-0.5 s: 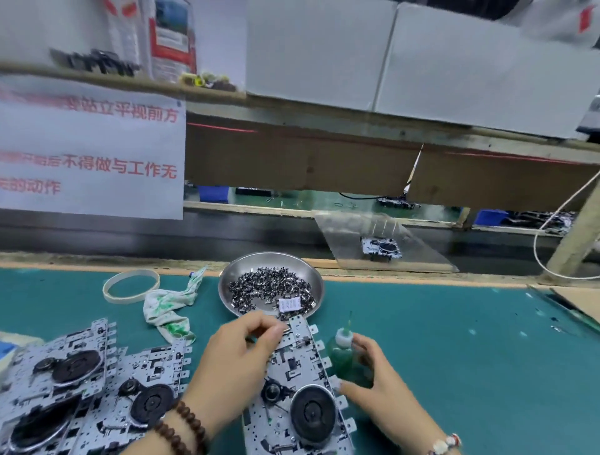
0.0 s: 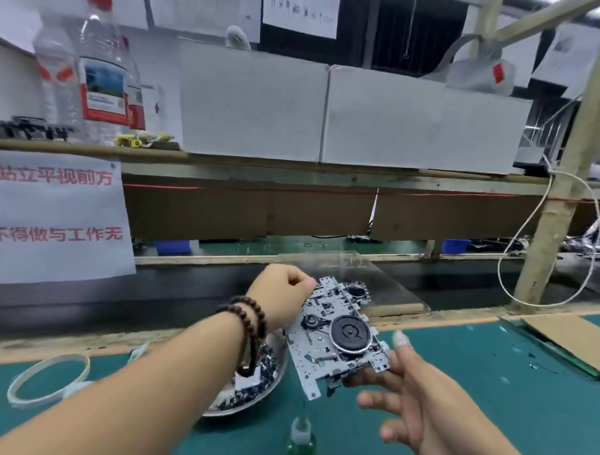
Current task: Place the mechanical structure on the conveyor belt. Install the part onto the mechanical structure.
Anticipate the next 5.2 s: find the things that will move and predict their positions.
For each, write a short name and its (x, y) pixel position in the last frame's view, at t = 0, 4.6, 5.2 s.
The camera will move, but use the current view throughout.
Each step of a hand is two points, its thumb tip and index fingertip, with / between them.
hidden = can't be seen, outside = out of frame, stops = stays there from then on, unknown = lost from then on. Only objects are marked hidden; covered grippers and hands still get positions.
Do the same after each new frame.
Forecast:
metal cassette mechanism with black wheel: (336, 333) (316, 270) (316, 270)
small metal part: hidden (204, 381) outside
left hand: (313, 274)/(313, 293) outside/(194, 427) (170, 441)/(184, 427)
right hand: (385, 346)/(346, 368) (214, 373)/(206, 379) (199, 450)/outside

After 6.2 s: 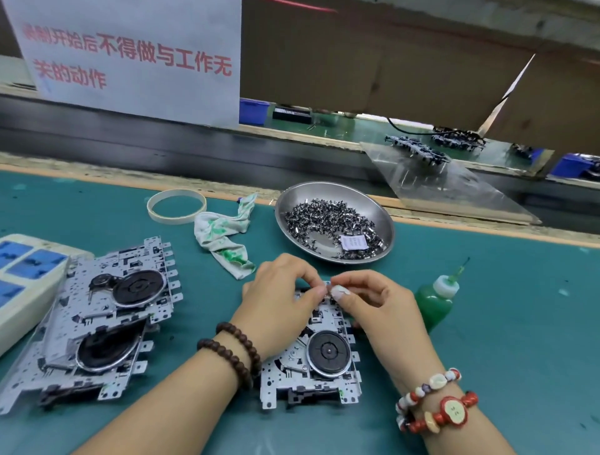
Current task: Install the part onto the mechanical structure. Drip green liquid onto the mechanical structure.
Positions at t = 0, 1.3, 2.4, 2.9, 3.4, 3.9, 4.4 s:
metal cassette mechanism with black wheel: (312, 349) (314, 348) (312, 345) (323, 354) (324, 342) stops
green liquid squeeze bottle: (435, 304) (435, 304) (435, 304) (422, 299) (424, 258) (409, 275) (404, 279)
left hand: (327, 281)/(325, 293) (327, 287)/(328, 296) (309, 275)/(320, 265) (310, 294)/(315, 303) (303, 292)/(309, 300) (301, 299)/(309, 309) (304, 298)/(311, 306)
right hand: (328, 288)/(329, 285) (327, 299)/(329, 298) (429, 290)/(441, 274) (403, 311)/(407, 297) (447, 267)/(432, 250) (410, 273)/(394, 264) (391, 278)/(387, 273)

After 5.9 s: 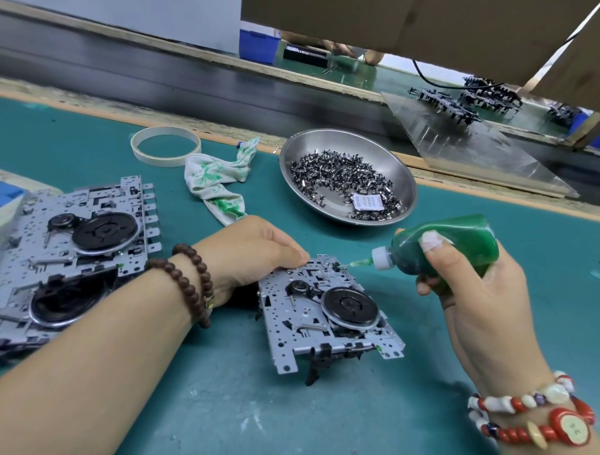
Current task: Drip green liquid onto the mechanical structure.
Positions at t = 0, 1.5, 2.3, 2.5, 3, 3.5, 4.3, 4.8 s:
green liquid squeeze bottle: (439, 248) (452, 245) (394, 272) (393, 272) (393, 272) (394, 273) (397, 274) (403, 258)
left hand: (307, 261)/(312, 270) (311, 260)/(317, 269) (322, 249)/(326, 258) stops
right hand: (426, 240)/(419, 239) (433, 237)/(431, 236) (385, 264)/(360, 272) (383, 266)/(361, 275) (370, 270)/(366, 273) (374, 269)/(366, 271) (385, 267)/(363, 269) (429, 240)/(381, 253)

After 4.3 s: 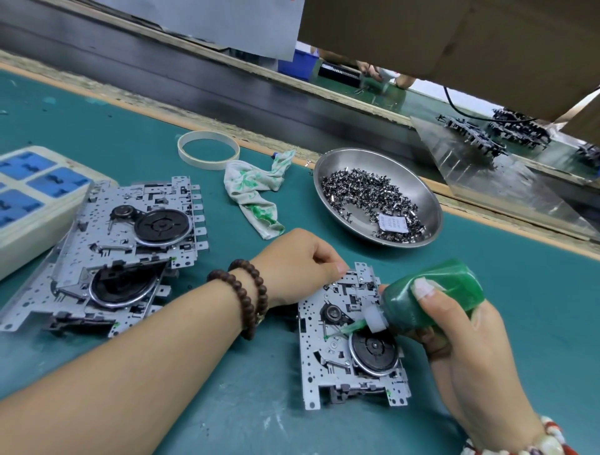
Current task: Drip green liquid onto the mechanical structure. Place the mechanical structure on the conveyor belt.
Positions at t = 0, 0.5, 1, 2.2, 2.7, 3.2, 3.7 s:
metal cassette mechanism with black wheel: (352, 338) (344, 337) (337, 324) (564, 175) (499, 172) (478, 170) (461, 134)
green liquid squeeze bottle: (427, 297) (430, 283) (439, 278) hidden hidden hidden hidden
left hand: (348, 262)/(350, 272) (345, 262)/(349, 272) (348, 254)/(358, 266) (567, 131)/(543, 134) (483, 173)/(476, 168) (463, 175)/(468, 173) (458, 145)/(455, 134)
right hand: (421, 290)/(393, 289) (458, 269)/(409, 275) (407, 288)/(434, 268) outside (531, 173)/(524, 177) (496, 189)/(504, 188) (484, 171)/(488, 166)

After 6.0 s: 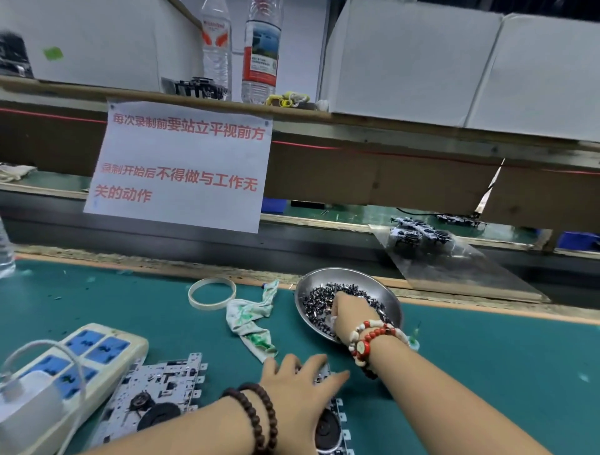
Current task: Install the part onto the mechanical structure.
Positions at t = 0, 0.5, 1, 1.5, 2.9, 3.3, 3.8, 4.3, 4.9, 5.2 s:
metal cassette mechanism with black wheel: (314, 419) (331, 432) (328, 437) (327, 435) (331, 446) (331, 443) (337, 440) (336, 433) (331, 443) (330, 442)
small metal part: hidden (350, 336) (351, 379) (345, 380) (346, 378) (347, 383) (347, 384) (349, 382) (345, 387) (343, 386)
left hand: (337, 451)/(358, 360) outside/(370, 372) (343, 388)/(344, 356) (344, 371)/(344, 378) (346, 369)/(344, 380) (337, 363)/(341, 371) (340, 370)/(342, 374) (338, 373)/(340, 375) (344, 378)/(342, 382) (342, 379)/(340, 383)
right hand: (338, 302)/(332, 296) (349, 335)/(347, 339) (351, 384)/(344, 378) (347, 389)/(348, 385) (345, 390)/(340, 372) (348, 390)/(344, 387) (347, 402)/(340, 383) (353, 400)/(344, 386) (344, 395)/(343, 392) (344, 393)/(341, 391)

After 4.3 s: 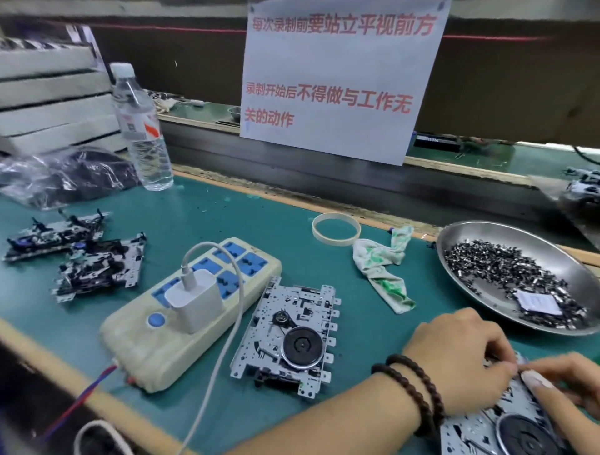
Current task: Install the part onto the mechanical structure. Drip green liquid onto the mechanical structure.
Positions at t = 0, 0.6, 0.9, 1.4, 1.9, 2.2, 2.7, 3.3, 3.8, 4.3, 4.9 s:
metal cassette mechanism with black wheel: (500, 422) (496, 433) (495, 432) (502, 435) (502, 437) (504, 437) (500, 438) (493, 434) (494, 430) (514, 451) (515, 445)
left hand: (511, 355)/(512, 357) (520, 364)/(522, 369) (515, 364)/(521, 370) (515, 364)/(539, 372) (515, 364)/(532, 373) (519, 364)/(548, 369) (516, 369)/(543, 379) (485, 345)/(484, 357) (479, 350)/(482, 364) (494, 359)/(495, 376) (492, 359)/(495, 376)
right hand: (512, 387)/(504, 369) (511, 382)/(516, 379) (511, 379)/(513, 377) (519, 378)/(517, 365) (521, 383)/(517, 366) (515, 377)/(512, 360) (516, 374)/(513, 361) (581, 373)/outside outside outside outside

